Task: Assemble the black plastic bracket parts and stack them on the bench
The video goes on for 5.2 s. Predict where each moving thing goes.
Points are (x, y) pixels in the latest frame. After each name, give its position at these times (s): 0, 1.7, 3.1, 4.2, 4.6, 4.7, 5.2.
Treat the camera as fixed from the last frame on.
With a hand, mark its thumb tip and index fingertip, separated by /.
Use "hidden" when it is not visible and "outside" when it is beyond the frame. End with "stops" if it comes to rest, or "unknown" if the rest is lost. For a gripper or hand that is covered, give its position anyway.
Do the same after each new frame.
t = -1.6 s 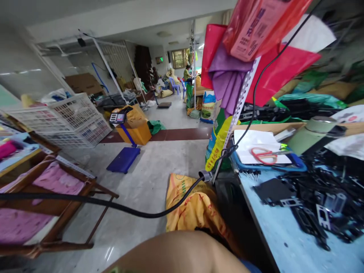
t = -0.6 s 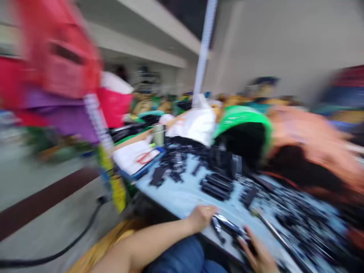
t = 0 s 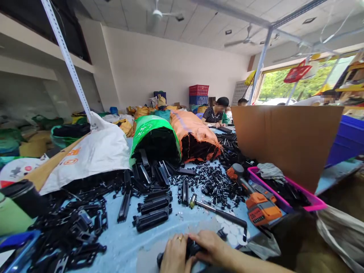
black plastic bracket assembly: (191, 249) (194, 252) (157, 225) stops
black plastic channel piece: (185, 193) (185, 193) (183, 193) (199, 236) (186, 234) (183, 243) (176, 235)
black slotted plastic link: hidden hidden hidden (162, 250) (168, 244) (165, 242) (164, 238)
left hand: (191, 257)/(187, 235) (164, 267)/(163, 272) (168, 229)/(164, 218) (155, 255)/(164, 239) (168, 242)/(171, 228) (168, 240)/(168, 226) (167, 233)/(169, 222)
right hand: (196, 258)/(188, 234) (157, 259)/(151, 250) (178, 191)/(183, 192) (205, 242)/(200, 224) (182, 235)/(177, 221) (179, 232)/(174, 219) (177, 241)/(171, 221)

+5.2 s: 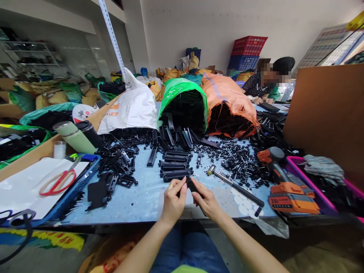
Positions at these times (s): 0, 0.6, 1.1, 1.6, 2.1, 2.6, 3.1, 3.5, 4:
black plastic channel piece: (192, 190) (191, 188) (183, 181) (190, 195) (184, 192) (179, 194) (177, 197) (190, 191) (190, 191)
black slotted plastic link: (183, 188) (187, 185) (179, 181) (176, 211) (177, 211) (178, 210) (180, 208) stops
black plastic forked arm: hidden hidden hidden hidden (212, 152) (204, 209) (202, 200) (207, 199) (213, 200)
left hand: (186, 186)/(188, 178) (183, 188)/(187, 176) (176, 182)/(178, 175) (181, 194)/(189, 189) (180, 195)/(185, 188) (197, 199)/(197, 191) (196, 203)/(194, 191) (205, 169)/(204, 164) (206, 155)/(207, 154)
right hand: (193, 194)/(190, 179) (191, 198)/(192, 177) (186, 187)/(184, 173) (206, 133)/(211, 130) (211, 154)/(209, 154) (210, 207)/(212, 204) (207, 201)/(209, 196) (211, 200)/(211, 196) (215, 161)/(215, 160)

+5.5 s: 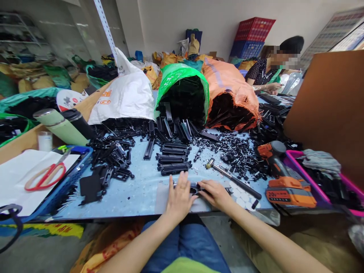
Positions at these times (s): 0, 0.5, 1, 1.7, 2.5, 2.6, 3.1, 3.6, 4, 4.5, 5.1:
black plastic channel piece: (185, 188) (185, 186) (185, 188) (209, 242) (172, 179) stops
black plastic forked arm: (213, 190) (215, 195) (215, 195) (227, 242) hidden hidden hidden hidden hidden hidden hidden
black plastic channel piece: hidden hidden hidden hidden (187, 128) (191, 127) (205, 190) (207, 191) (201, 197) (193, 193) (192, 198)
black slotted plastic link: hidden hidden hidden hidden (118, 149) (119, 149) (140, 178) (183, 199) (186, 193) (187, 189) hidden
left hand: (194, 194)/(188, 183) (178, 197)/(178, 201) (185, 197)/(183, 192) (191, 250)/(205, 215) (130, 154)/(130, 155) (128, 155)/(129, 156) (146, 175)/(140, 178) (185, 202)/(186, 203) (188, 192)/(185, 187) (186, 189)/(191, 179) (187, 198)/(199, 192)
right hand: (203, 192)/(198, 184) (175, 193)/(168, 184) (192, 202)/(191, 184) (206, 201)/(192, 193) (189, 132)/(193, 130) (191, 135)/(195, 130) (205, 186)/(204, 175) (203, 184)/(200, 174) (198, 191)/(191, 178) (193, 198)/(192, 179) (216, 136)/(218, 133)

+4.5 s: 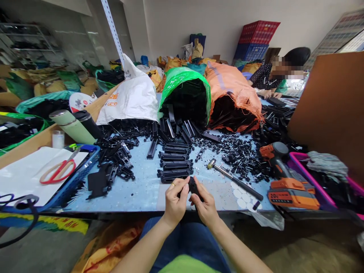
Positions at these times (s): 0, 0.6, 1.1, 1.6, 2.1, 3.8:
black plastic channel piece: (194, 190) (193, 195) (187, 193) (182, 192) (195, 199) hidden
black plastic forked arm: hidden hidden hidden (227, 134) (215, 224) hidden
small hammer with black grip: (235, 180) (235, 180) (235, 180) (235, 180) (235, 180) (225, 172)
left hand: (187, 186)/(192, 177) (188, 196)/(200, 191) unknown
right hand: (193, 195)/(193, 177) (219, 137)/(220, 134) (233, 122)/(234, 123) (233, 137)/(231, 136) (210, 209)/(197, 194) (217, 167)/(215, 162)

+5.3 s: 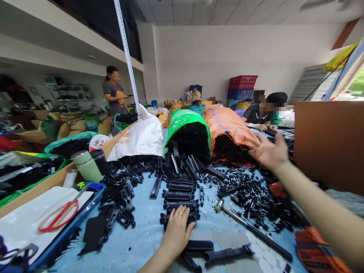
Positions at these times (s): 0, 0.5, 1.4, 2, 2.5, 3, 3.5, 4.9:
black plastic forked arm: (229, 255) (229, 255) (229, 255) (229, 255) (229, 255) (229, 255) (218, 259) (229, 258)
small metal pin: hidden hidden hidden (205, 161) (212, 225) (213, 232) (211, 246) hidden
small metal pin: hidden hidden hidden hidden (185, 229) (178, 232) (177, 245) hidden
left hand: (192, 223)/(190, 210) (194, 210)/(193, 200) (208, 184)/(208, 181) (209, 184)/(211, 182) (182, 221)/(185, 226) (174, 228)/(178, 229) (171, 241)/(178, 244) (180, 245)/(185, 237)
right hand: (278, 134)/(254, 134) (218, 177)/(216, 173) (217, 167)/(215, 165) (207, 157)/(209, 162) (213, 221)/(217, 223) (215, 232)/(216, 231) (216, 244)/(215, 246) (215, 269)/(210, 243)

